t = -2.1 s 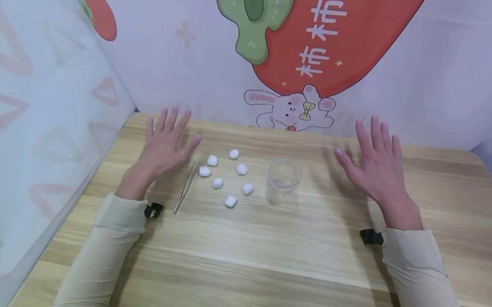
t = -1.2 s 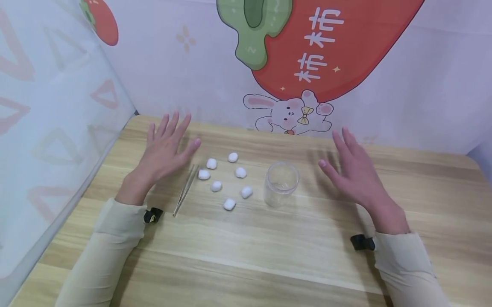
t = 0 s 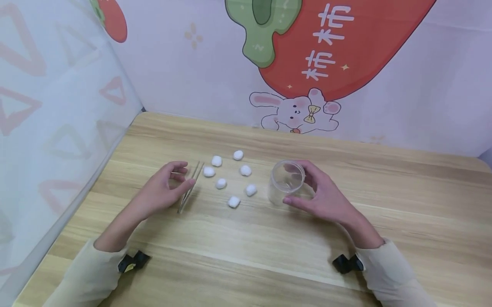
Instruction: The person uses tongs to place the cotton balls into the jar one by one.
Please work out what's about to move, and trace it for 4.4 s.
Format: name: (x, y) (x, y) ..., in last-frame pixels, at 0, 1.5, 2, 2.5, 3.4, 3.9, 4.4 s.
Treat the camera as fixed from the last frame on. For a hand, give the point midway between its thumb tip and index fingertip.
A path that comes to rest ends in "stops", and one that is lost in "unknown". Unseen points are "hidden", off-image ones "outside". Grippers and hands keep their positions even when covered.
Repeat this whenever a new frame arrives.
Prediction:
left hand: (191, 172) (187, 185) (181, 188) (185, 191) (186, 183) stops

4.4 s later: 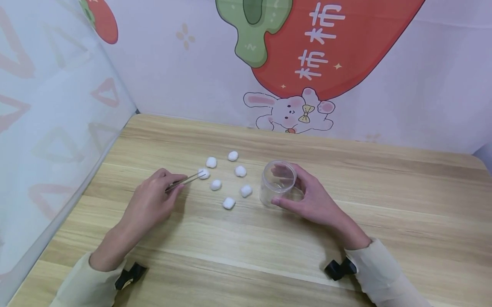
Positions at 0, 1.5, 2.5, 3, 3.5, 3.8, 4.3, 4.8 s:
metal tweezers: (184, 181) (183, 181) (192, 176) (208, 173) (222, 171) (231, 170) (238, 173) (240, 175)
white cotton ball: (204, 174) (203, 173) (217, 166) (236, 163) (252, 162) (261, 163) (266, 167) (268, 182)
left hand: (183, 183) (180, 183) (192, 179) (208, 176) (223, 174) (231, 174) (238, 175) (240, 179)

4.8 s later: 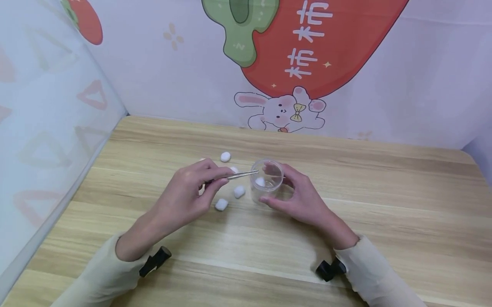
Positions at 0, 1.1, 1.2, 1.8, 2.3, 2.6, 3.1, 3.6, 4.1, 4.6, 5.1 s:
metal tweezers: (231, 177) (195, 186) (190, 188) (182, 193) (186, 191) (188, 191) (191, 190) (191, 190) (191, 186) stops
white cotton ball: (208, 187) (208, 187) (208, 187) (208, 187) (209, 185) (210, 185) (213, 185) (213, 185) (215, 180) stops
left hand: (230, 180) (194, 189) (189, 190) (182, 196) (184, 194) (186, 194) (189, 193) (189, 192) (190, 189) stops

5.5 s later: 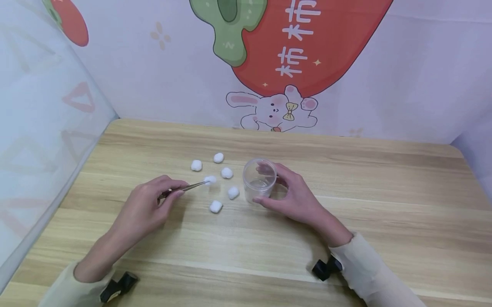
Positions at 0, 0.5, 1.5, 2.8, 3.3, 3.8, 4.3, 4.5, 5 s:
metal tweezers: (184, 188) (183, 189) (193, 184) (211, 173) (217, 175) (220, 175) (219, 175) (219, 174) (207, 188)
white cotton ball: (210, 181) (209, 181) (222, 176) (242, 166) (248, 167) (251, 170) (253, 180) hidden hidden
left hand: (184, 191) (183, 190) (193, 187) (211, 176) (218, 177) (220, 178) (221, 179) (219, 178) (206, 193)

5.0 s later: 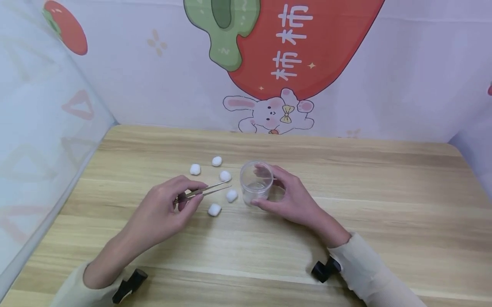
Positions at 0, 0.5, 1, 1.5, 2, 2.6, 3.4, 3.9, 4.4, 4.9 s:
metal tweezers: (204, 191) (185, 209) (183, 218) (184, 216) (187, 217) (192, 214) (193, 214) (193, 210) (192, 204) (196, 202)
squarish white cotton ball: (214, 210) (214, 210) (214, 210) (214, 210) (214, 210) (214, 210) (215, 210) (216, 207) (217, 199) (222, 197)
left hand: (203, 196) (189, 212) (185, 222) (185, 221) (190, 220) (195, 218) (194, 219) (193, 214) (192, 207) (197, 205)

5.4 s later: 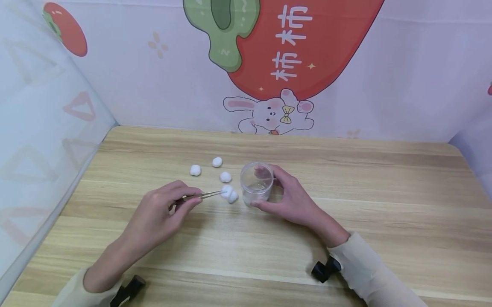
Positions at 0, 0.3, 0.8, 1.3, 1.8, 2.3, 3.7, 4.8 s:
metal tweezers: (200, 197) (202, 193) (205, 186) (204, 181) (201, 194) (196, 193) (200, 189) (199, 184)
squarish white cotton ball: (227, 192) (230, 187) (233, 180) (234, 240) stops
white cotton ball: (233, 197) (233, 197) (233, 197) (233, 197) (233, 197) (233, 197) (222, 187) (226, 179)
left hand: (201, 200) (203, 197) (207, 190) (206, 185) (201, 198) (197, 196) (200, 193) (199, 187)

